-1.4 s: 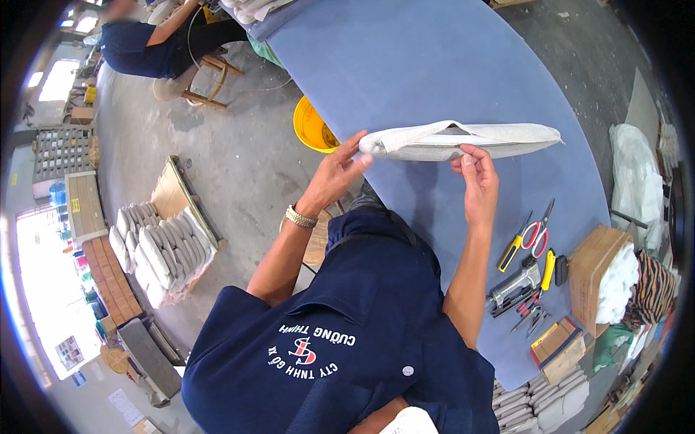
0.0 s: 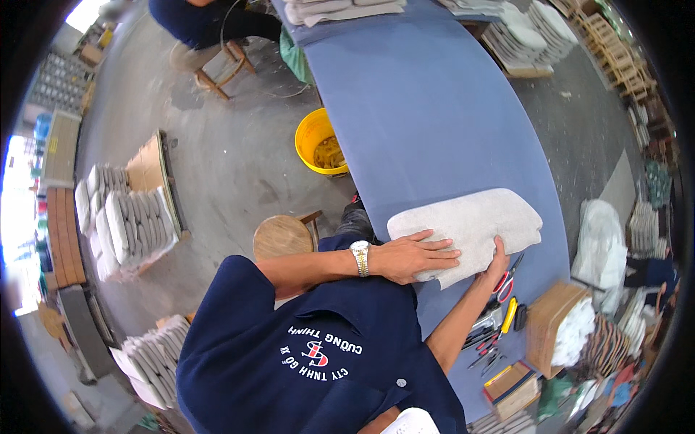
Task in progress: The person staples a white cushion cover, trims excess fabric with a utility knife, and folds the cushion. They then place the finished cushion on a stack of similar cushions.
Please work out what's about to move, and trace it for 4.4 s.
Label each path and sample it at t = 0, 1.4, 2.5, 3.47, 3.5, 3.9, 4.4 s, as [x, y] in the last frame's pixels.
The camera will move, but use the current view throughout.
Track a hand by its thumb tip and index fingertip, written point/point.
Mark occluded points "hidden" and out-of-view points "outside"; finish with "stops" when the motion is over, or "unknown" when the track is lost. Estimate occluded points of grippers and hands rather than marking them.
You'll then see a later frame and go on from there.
white fabric cushion: [467, 233] [433, 190] [460, 246] [448, 241] [447, 243] [453, 241] [453, 243]
yellow-handled screwdriver: [483, 289] [483, 289] [483, 289] [546, 293] [540, 287] [531, 281] [566, 292]
left hand: [415, 279]/[458, 262] [399, 153]/[394, 138] [406, 261]/[445, 227] [474, 276]/[486, 240] stops
right hand: [498, 233]/[504, 228] [430, 251]/[432, 245] [519, 238]/[527, 236] [539, 277]/[546, 274] [533, 275]/[540, 272] [531, 277]/[530, 273] [557, 275]/[551, 271]

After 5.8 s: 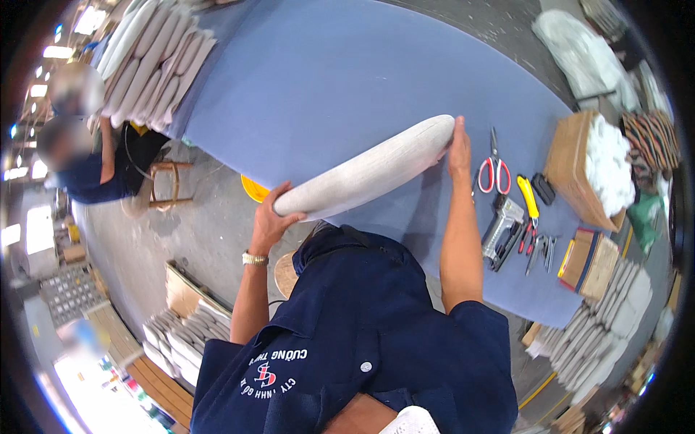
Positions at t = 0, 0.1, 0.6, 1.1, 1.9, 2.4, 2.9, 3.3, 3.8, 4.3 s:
white fabric cushion: [367, 174] [363, 164] [370, 160] [345, 117] [274, 174] [211, 168] hidden hidden [127, 24] [128, 23]
left hand: [306, 214]/[287, 182] [290, 188]/[278, 173] [296, 155]/[298, 161] [340, 123]/[336, 109] [213, 192]/[201, 188] [171, 161]/[171, 144] [127, 148]/[131, 123] [222, 215]/[228, 218] [216, 187]/[220, 189] [224, 185]/[226, 188]
right hand: [456, 120]/[438, 121] [454, 117]/[442, 120] [480, 116]/[473, 111] [386, 115]/[384, 47] [370, 147]/[376, 144] [332, 172]/[337, 171] [199, 21]/[199, 10] unknown

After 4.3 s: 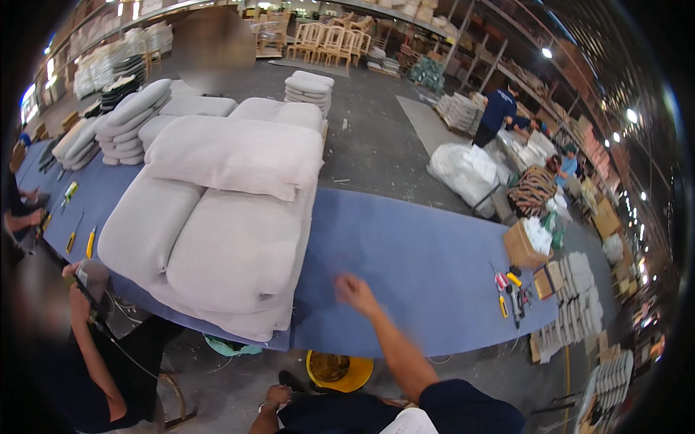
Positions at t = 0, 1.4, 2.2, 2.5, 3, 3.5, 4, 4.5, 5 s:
white fabric cushion: [297, 133] [297, 133] [397, 156] [468, 236] [476, 308] [475, 336] [492, 322] [491, 308] [498, 291]
left hand: [290, 390]/[292, 394] [332, 298]/[311, 289] [324, 299]/[305, 287] [317, 290]/[300, 278] [314, 319]/[303, 302] [310, 323]/[300, 303] [372, 360]/[363, 340] [454, 324]/[467, 302] [486, 298]/[488, 281]
right hand: [339, 282]/[336, 281] [367, 241]/[367, 236] [409, 180]/[413, 161] [482, 248]/[482, 242] [469, 336]/[476, 326] [463, 360]/[453, 361] [491, 341]/[475, 345] [507, 324]/[494, 329] [515, 304]/[501, 320]

